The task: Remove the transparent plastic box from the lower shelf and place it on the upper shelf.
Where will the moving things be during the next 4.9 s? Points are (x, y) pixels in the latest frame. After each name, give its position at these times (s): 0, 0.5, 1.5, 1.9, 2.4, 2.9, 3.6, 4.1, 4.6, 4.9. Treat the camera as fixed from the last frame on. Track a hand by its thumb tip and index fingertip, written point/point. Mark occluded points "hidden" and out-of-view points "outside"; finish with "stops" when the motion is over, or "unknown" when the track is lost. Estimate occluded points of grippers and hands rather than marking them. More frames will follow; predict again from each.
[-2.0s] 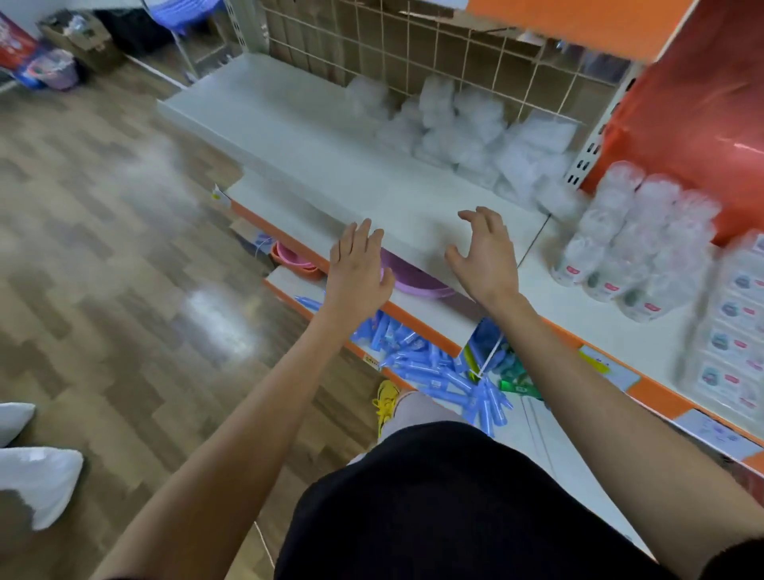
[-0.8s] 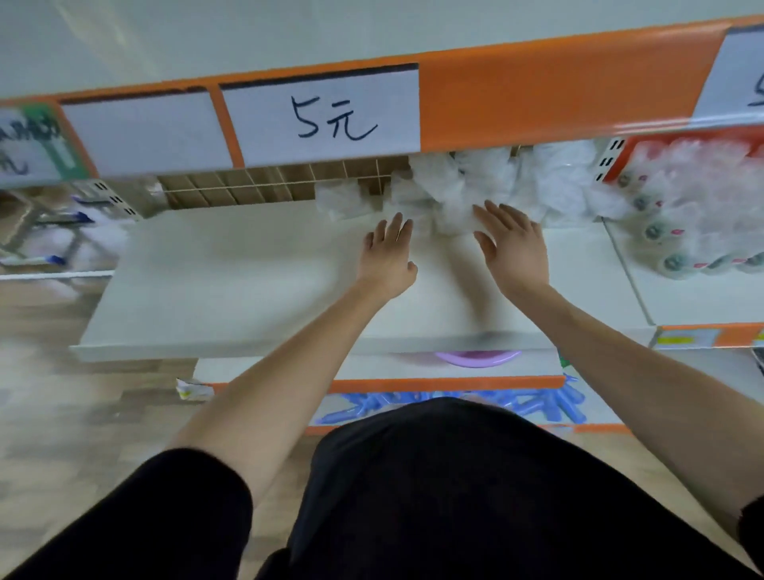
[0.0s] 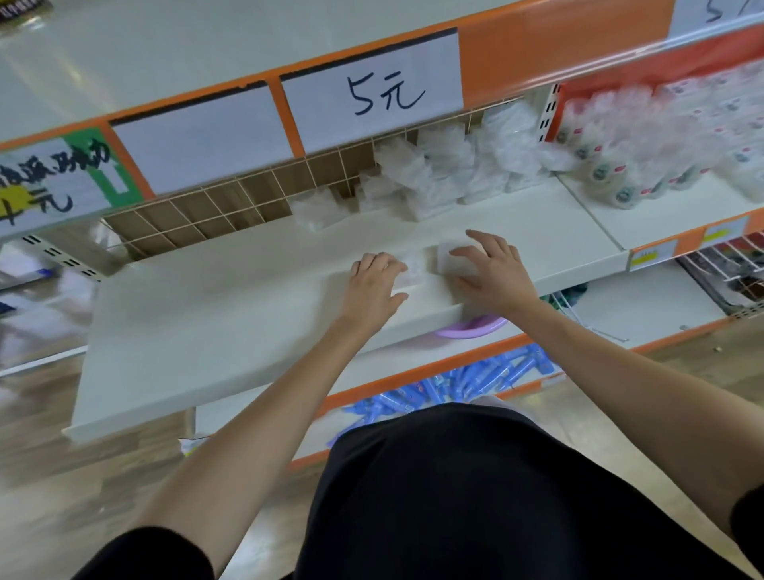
transparent plastic floss box: (457, 257) (486, 248) outside outside outside outside outside outside outside outside
transparent plastic floss box: (403, 269) (421, 273) (738, 200) outside outside outside stops
left hand: (401, 298)/(400, 272) (421, 290)/(414, 253) outside/(731, 176) outside outside outside outside outside outside outside
right hand: (460, 283)/(458, 257) (486, 265)/(491, 237) outside outside outside outside outside outside outside outside

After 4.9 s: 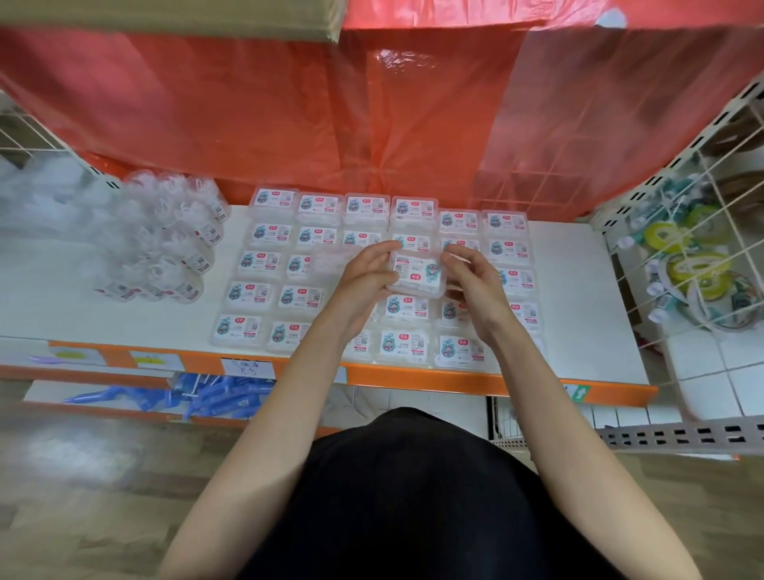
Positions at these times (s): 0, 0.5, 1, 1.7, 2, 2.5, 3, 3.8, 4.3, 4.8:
transparent plastic floss box: (417, 273) (430, 266) (439, 277) (482, 225) (464, 216) stops
transparent plastic floss box: (334, 261) (334, 261) (334, 261) (334, 261) (334, 261) (334, 261) (335, 258) (404, 274) (405, 262) (410, 259)
left hand: (400, 278)/(407, 245) (410, 267)/(410, 259) (412, 262)/(426, 257) (441, 283)/(429, 263) (440, 283)/(429, 265) (441, 281)/(430, 262) (396, 260)/(389, 227) (408, 290)/(402, 247) (372, 242)/(387, 263) (395, 263)/(396, 242)
right hand: (442, 260)/(442, 251) (424, 280)/(440, 261) (430, 298)/(438, 257) (468, 242)/(494, 215) (452, 233)/(476, 205) (458, 229)/(480, 204) (451, 247)/(452, 234) (415, 263)/(421, 263) (426, 265)/(432, 247) (445, 271)/(435, 250)

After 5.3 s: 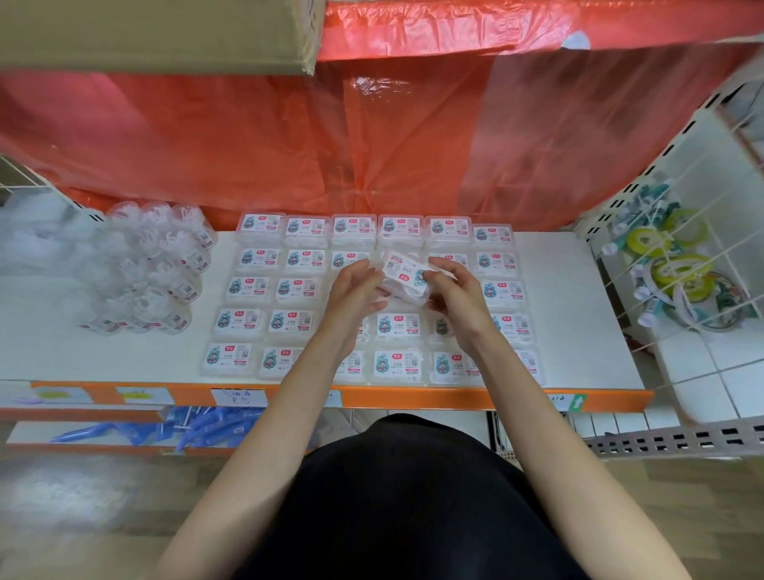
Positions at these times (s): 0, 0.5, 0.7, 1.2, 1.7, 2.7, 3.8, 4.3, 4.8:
transparent plastic floss box: (407, 276) (398, 279) (401, 290) (468, 267) (499, 232) stops
left hand: (383, 273)/(373, 261) (386, 275)/(384, 259) (384, 273)/(398, 262) (421, 279)/(414, 263) (458, 306)/(440, 278) (417, 288)/(403, 257) outside outside outside
right hand: (424, 276)/(425, 265) (398, 302)/(419, 265) (403, 318)/(413, 258) (461, 287)/(478, 258) (494, 252)/(508, 226) (445, 259)/(445, 239) outside outside outside

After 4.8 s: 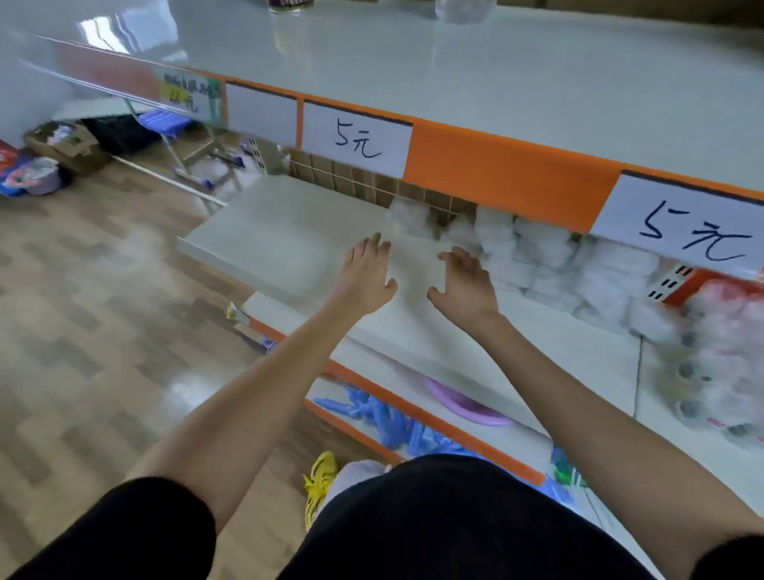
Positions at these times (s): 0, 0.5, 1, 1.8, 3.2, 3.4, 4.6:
transparent plastic floss box: (406, 215) (406, 215) (394, 222) (327, 258) (564, 413) (694, 464) outside
transparent plastic floss box: (421, 222) (421, 222) (421, 222) (385, 277) (641, 451) outside outside
left hand: (393, 277)/(384, 240) (406, 225)/(416, 198) (393, 230)/(405, 208) (325, 266)/(338, 246) (560, 432)/(581, 383) (691, 495)/(712, 434) outside
right hand: (431, 287)/(444, 255) (418, 276)/(434, 252) (414, 264)/(427, 239) (371, 281)/(383, 268) (616, 463)/(658, 435) (743, 530)/outside outside

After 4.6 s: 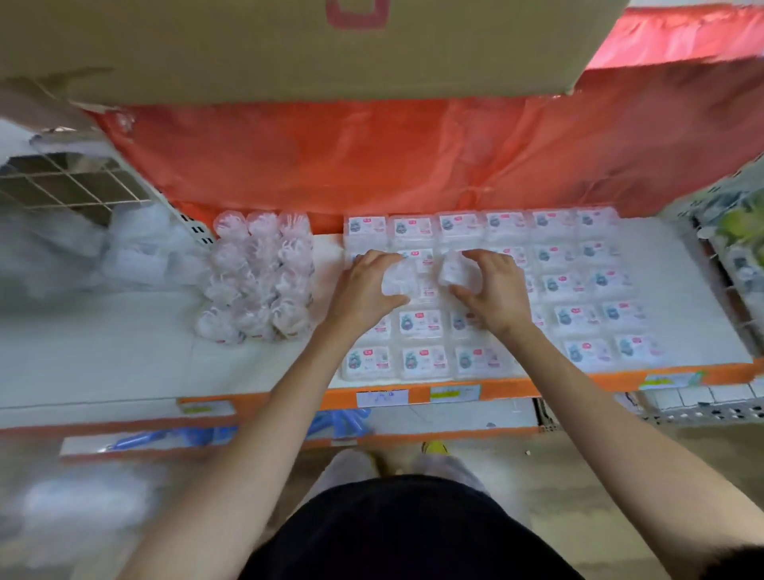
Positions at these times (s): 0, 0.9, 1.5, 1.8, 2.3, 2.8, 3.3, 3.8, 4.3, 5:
transparent plastic floss box: (399, 277) (385, 291) (377, 294) (383, 295) (381, 296) (387, 284) (393, 265) (363, 254) stops
left hand: (407, 295)/(400, 253) (393, 304)/(377, 263) (343, 282)/(359, 296) (369, 291)/(361, 280) (365, 280)/(360, 269) (366, 280)/(366, 276) (358, 296)/(354, 280) (371, 315)/(361, 301) (371, 313)/(359, 301) (396, 293)/(398, 289)
right hand: (451, 286)/(466, 258) (395, 285)/(402, 279) (399, 307)/(401, 286) (416, 307)/(402, 292) (391, 293)/(393, 278) (380, 306)/(399, 259) (383, 281)/(402, 247) (364, 272)/(370, 245) (378, 266)/(381, 248) (461, 302)/(462, 274)

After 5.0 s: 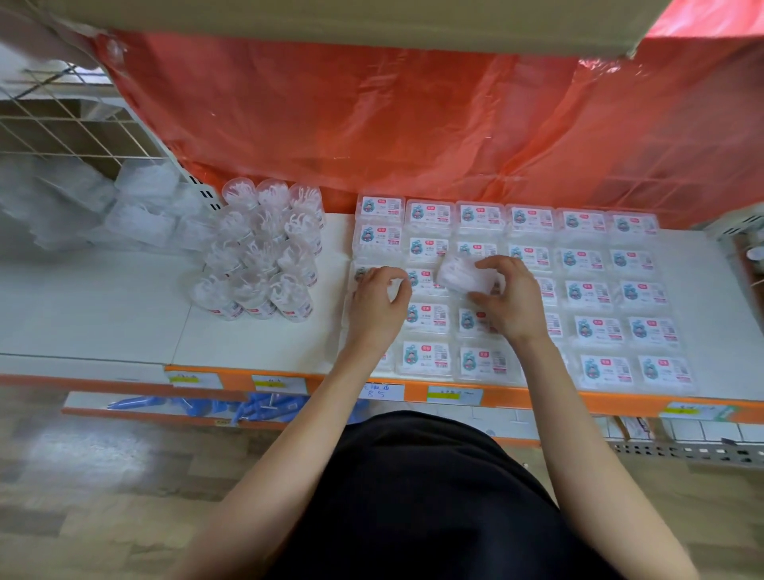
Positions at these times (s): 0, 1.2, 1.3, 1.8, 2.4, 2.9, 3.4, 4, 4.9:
transparent plastic floss box: (467, 275) (411, 281) (413, 282) (420, 284) (408, 286) (432, 282) (431, 245) (428, 243) (435, 246)
left hand: (403, 281)/(406, 278) (385, 267)/(390, 268) (386, 280)/(391, 264) (394, 284)/(390, 256) (390, 273)/(402, 254) (389, 285)/(390, 277) (391, 307)/(386, 283) (391, 308)/(386, 283) (391, 300)/(372, 259)
right hand: (472, 299)/(477, 269) (436, 291)/(429, 267) (444, 293)/(430, 269) (438, 280)/(442, 276) (430, 299)/(448, 257) (427, 301)/(441, 275) (428, 264)/(441, 248) (433, 262)/(433, 252) (427, 289)/(424, 270)

